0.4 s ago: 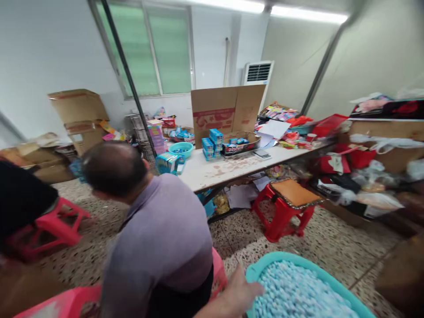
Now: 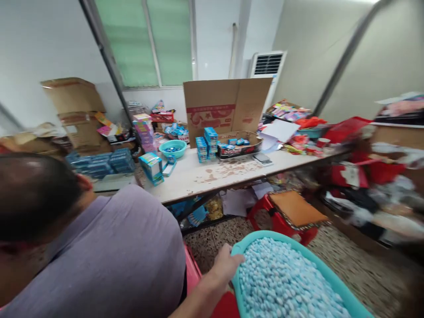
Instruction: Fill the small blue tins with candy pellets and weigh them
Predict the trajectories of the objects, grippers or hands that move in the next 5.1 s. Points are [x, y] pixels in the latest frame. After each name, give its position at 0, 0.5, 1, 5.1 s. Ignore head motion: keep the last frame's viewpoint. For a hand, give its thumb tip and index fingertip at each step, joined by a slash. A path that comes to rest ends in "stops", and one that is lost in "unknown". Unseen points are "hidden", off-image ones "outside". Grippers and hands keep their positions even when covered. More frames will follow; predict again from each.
teal basin of candy pellets: [291, 284] [245, 176] [238, 160] [239, 155]
left hand: [245, 259]/[240, 256] [232, 180]/[229, 181] [220, 155]/[221, 156] unknown

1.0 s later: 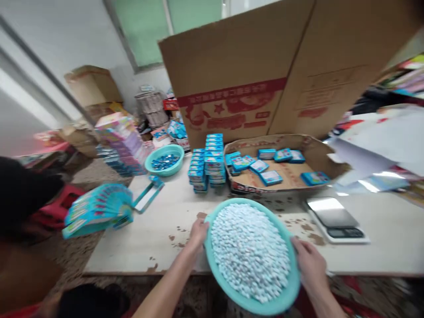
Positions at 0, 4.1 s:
teal basin of candy pellets: [252, 254] [262, 223]
right hand: [293, 239]/[295, 245] [285, 203]/[290, 203]

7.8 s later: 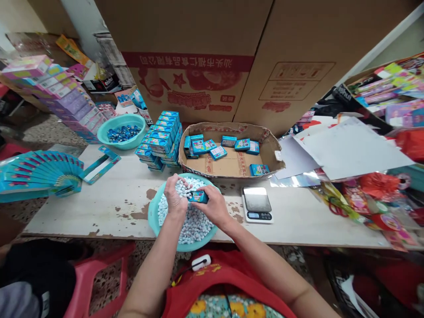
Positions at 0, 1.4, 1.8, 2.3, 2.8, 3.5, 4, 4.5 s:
small blue candy tin: [197, 196] [205, 188] [204, 186] [223, 190] [217, 193] [198, 192] [199, 187] [200, 185]
right hand: [193, 203]/[196, 193] [199, 193]/[202, 183] [197, 192]/[201, 181] [220, 196]/[225, 186] [215, 199]/[219, 189] [193, 198]/[196, 188] [193, 195]/[197, 184] [194, 193]/[197, 183]

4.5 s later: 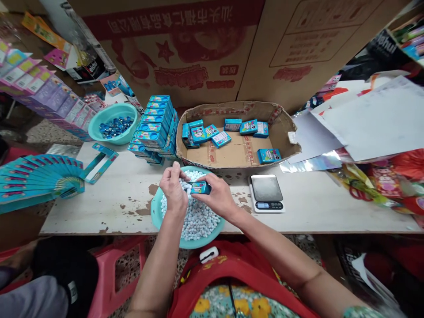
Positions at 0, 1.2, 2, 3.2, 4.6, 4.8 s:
small blue candy tin: [199, 187] [208, 192] [277, 183] stops
small blue candy tin: [221, 139] [221, 139] [221, 139] [218, 210] [202, 194] [203, 192]
left hand: [179, 163]/[182, 174] [203, 162]/[206, 177] [225, 156]/[220, 151] [210, 180]/[202, 170] [181, 170]/[181, 178] [182, 168]/[184, 174]
right hand: [193, 196]/[196, 184] [211, 196]/[217, 183] [286, 181]/[289, 177] [253, 204]/[251, 193] [196, 202]/[197, 190] [197, 199]/[199, 187]

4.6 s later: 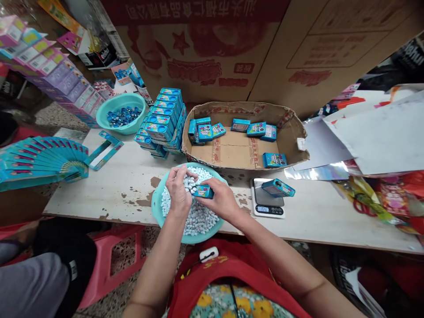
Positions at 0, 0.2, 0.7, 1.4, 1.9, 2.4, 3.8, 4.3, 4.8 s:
small blue candy tin: [202, 191] [204, 189] [205, 187] [223, 189] [228, 190] [206, 196] [206, 187] stops
left hand: [186, 165]/[185, 173] [188, 162]/[188, 169] [190, 163]/[193, 175] [184, 168]/[192, 170] [204, 183]/[201, 182] [187, 173]/[187, 177] [184, 161]/[185, 171] [188, 158]/[188, 167] [192, 156]/[191, 167]
right hand: [197, 198]/[200, 187] [199, 195]/[202, 183] [201, 195]/[204, 183] [218, 194]/[222, 181] [226, 196]/[229, 186] [204, 200]/[206, 190] [200, 193]/[203, 182] [199, 192]/[202, 181] [202, 192]/[206, 181]

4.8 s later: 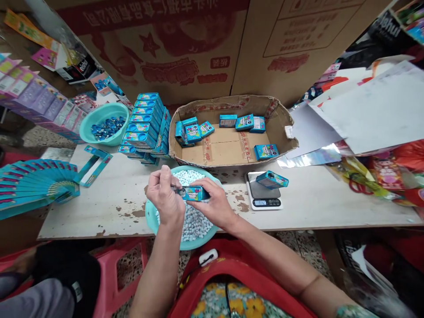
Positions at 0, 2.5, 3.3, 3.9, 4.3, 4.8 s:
small blue candy tin: [272, 180] [272, 180] [272, 180] [273, 178] [219, 183] [209, 185]
small blue candy tin: [192, 193] [137, 190] [134, 193] stops
small blue candy tin: [266, 152] [267, 150] [243, 202] [242, 202] [242, 202] hidden
left hand: [169, 165]/[171, 176] [157, 183]/[146, 174] [200, 184]/[193, 182] [200, 183]/[194, 180] [189, 174]/[202, 171] [196, 185]/[191, 178]
right hand: [187, 200]/[189, 188] [267, 155]/[262, 144] [243, 206]/[246, 198] [275, 180]/[283, 176] [221, 189]/[220, 180] [206, 191]/[207, 181]

